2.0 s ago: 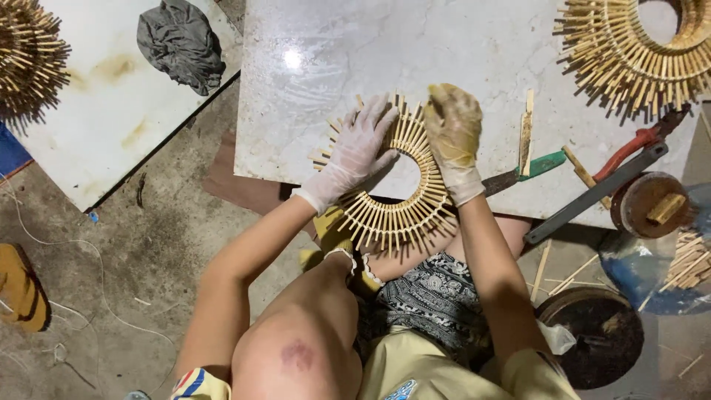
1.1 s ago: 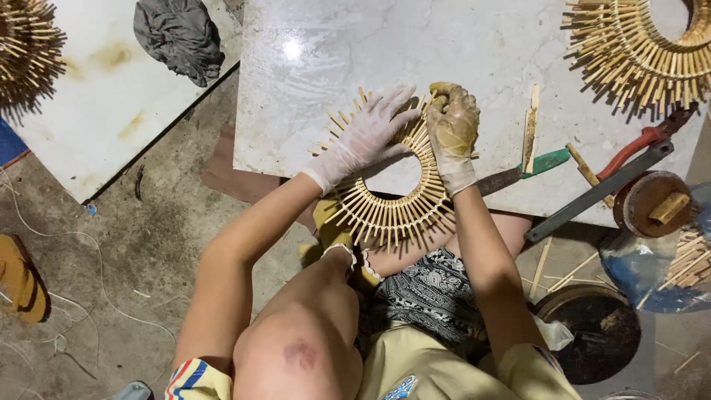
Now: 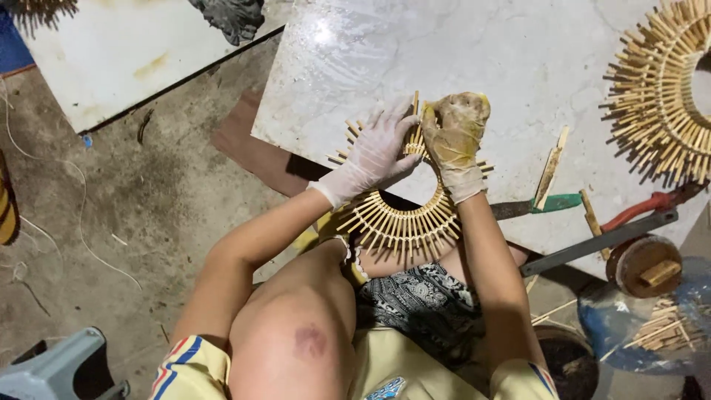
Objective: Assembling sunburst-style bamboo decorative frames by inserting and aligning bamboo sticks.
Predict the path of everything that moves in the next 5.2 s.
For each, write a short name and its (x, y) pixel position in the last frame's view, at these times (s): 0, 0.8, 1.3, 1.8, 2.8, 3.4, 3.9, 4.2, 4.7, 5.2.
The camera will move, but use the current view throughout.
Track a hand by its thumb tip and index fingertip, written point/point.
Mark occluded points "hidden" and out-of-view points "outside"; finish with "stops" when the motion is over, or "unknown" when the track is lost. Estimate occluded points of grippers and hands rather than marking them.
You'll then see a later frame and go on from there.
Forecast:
sunburst bamboo frame: (408, 182) (399, 180) (395, 181) (394, 179) (393, 177) (395, 178) (398, 178) stops
left hand: (417, 157)/(414, 114) (414, 163)/(422, 117) (412, 161)/(420, 117) (411, 162)/(418, 119) (414, 158)/(427, 125) (420, 162)/(434, 124) (411, 160)/(421, 115) (409, 160)/(407, 108) (415, 155)/(414, 106) (415, 157)/(417, 108)
right hand: (426, 107)/(432, 108) (435, 108)/(439, 95) (440, 107)/(448, 96) (443, 118)/(451, 115) (439, 111)/(434, 97) (451, 126)/(454, 115) (449, 117)/(452, 101) (427, 102)/(429, 85) (431, 101)/(422, 84) (430, 108)/(414, 91)

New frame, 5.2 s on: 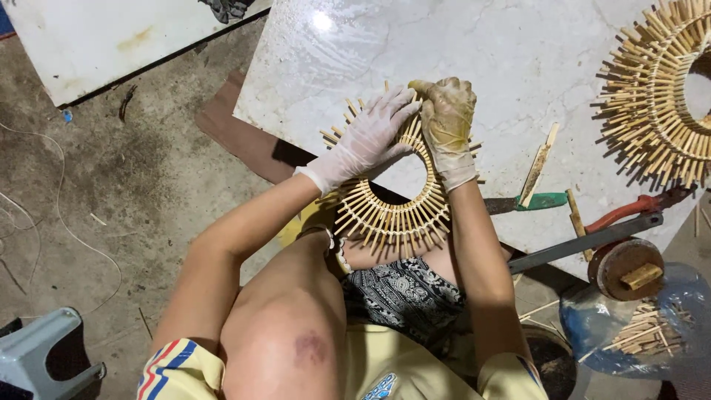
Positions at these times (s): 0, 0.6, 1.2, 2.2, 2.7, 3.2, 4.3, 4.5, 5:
sunburst bamboo frame: (397, 176) (395, 176) (400, 176) (407, 187) stops
left hand: (411, 151)/(416, 100) (414, 154)/(420, 100) (417, 153)/(425, 102) (414, 165)/(425, 116) (420, 163)/(433, 119) (419, 162)/(433, 117) (418, 163)/(427, 117) (421, 167)/(436, 117) (422, 169)/(438, 119)
right hand: (429, 102)/(414, 83) (432, 108)/(439, 102) (444, 109)/(452, 104) (442, 118)/(451, 108) (443, 114)/(449, 104) (445, 116)/(443, 104) (458, 114)/(469, 100) (449, 118)/(459, 107) (452, 121)/(461, 114)

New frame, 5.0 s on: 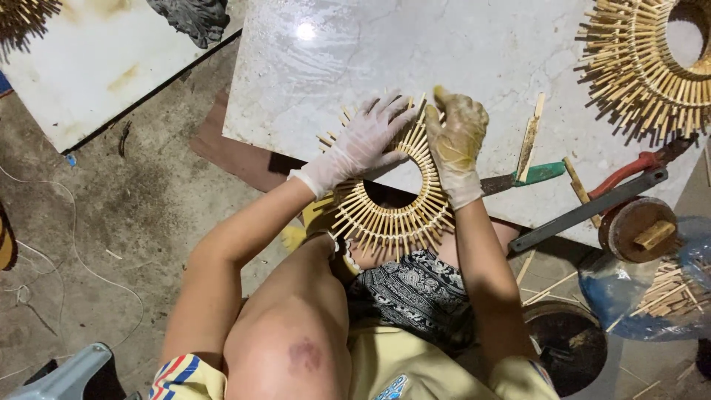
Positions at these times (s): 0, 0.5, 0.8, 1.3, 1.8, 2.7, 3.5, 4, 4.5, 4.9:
left hand: (406, 159)/(413, 107) (407, 157)/(414, 109) (406, 159)/(413, 110) (410, 160)/(424, 109) (415, 160)/(433, 109) (398, 154)/(394, 101) (404, 149)/(402, 99) (409, 149)/(411, 97) (413, 148)/(417, 98) (413, 147)/(418, 98)
right hand: (428, 106)/(437, 98) (431, 110)/(438, 109) (431, 111)/(432, 90) (433, 113)/(440, 95) (452, 115)/(458, 96) (425, 97)/(429, 75) (420, 94)/(419, 75) (429, 95)/(433, 79) (434, 98)/(440, 88) (438, 101)/(447, 99)

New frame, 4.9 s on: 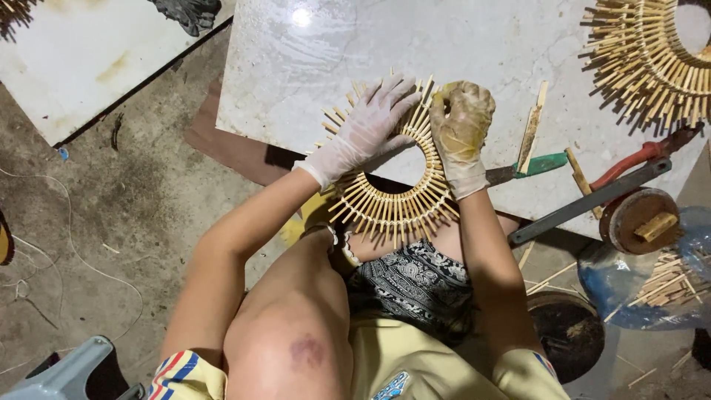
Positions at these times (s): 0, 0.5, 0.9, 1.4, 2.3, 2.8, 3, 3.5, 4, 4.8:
sunburst bamboo frame: (394, 166) (394, 164) (395, 164) (395, 165) (428, 130) (388, 135) (384, 135) (383, 135) (393, 133) (394, 129)
left hand: (412, 143)/(417, 93) (414, 149)/(428, 100) (415, 145)/(428, 100) (416, 149)/(433, 100) (380, 130)/(412, 139) (290, 93)/(296, 79) (343, 126)/(339, 95) (363, 139)/(357, 97) (394, 179)/(394, 165) (355, 134)/(363, 114)
right hand: (437, 96)/(446, 94) (443, 100)/(447, 88) (449, 98)/(455, 91) (459, 109)/(469, 94) (446, 177)/(446, 165) (371, 182)/(384, 168) (411, 147)/(415, 137) (419, 133)/(421, 111) (499, 151)/(497, 136) (496, 163)/(468, 148)

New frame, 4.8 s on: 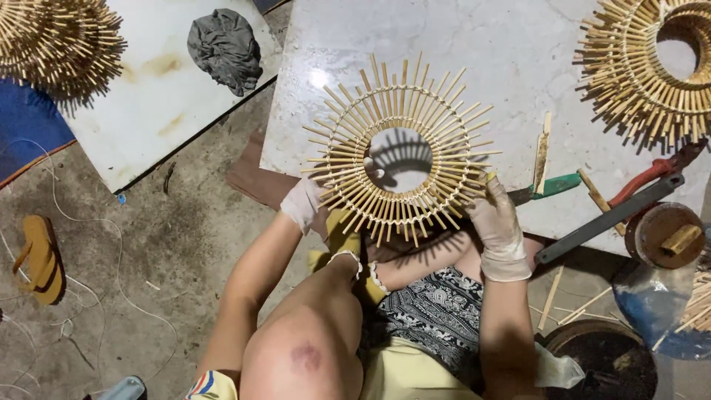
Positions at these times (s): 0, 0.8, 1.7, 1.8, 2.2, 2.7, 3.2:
sunburst bamboo frame: (399, 152) (399, 151) (487, 159) (505, 153) (671, 52) (666, 46) (691, 40)
left hand: (364, 159)/(372, 142) (351, 137)/(375, 139) (463, 198)/(481, 177) (482, 193)/(501, 172) (603, 92)/(603, 90) (620, 77)/(621, 81) (604, 64)/(644, 44)
right hand: (495, 177)/(469, 166) (478, 180)/(471, 165) (619, 135)/(578, 125) (631, 142)/(597, 128) outside outside outside

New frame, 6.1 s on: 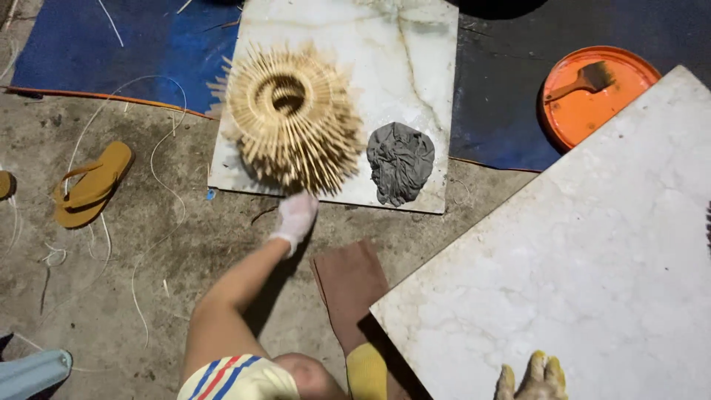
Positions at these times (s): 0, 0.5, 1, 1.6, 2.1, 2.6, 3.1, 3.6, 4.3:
sunburst bamboo frame: (283, 94) (305, 160) (424, 180) (516, 386) outside outside outside outside outside
stack of sunburst bamboo frames: (291, 117) (391, 202) stops
left hand: (314, 196)/(308, 205) (393, 222)/(375, 198) (447, 236)/(424, 162) (488, 289)/(483, 287) outside outside/(498, 352) outside/(498, 358) outside/(567, 398) outside
right hand: (508, 376)/(543, 361) (516, 367)/(551, 355) (523, 365)/(554, 357) outside outside outside (539, 381)/outside outside outside

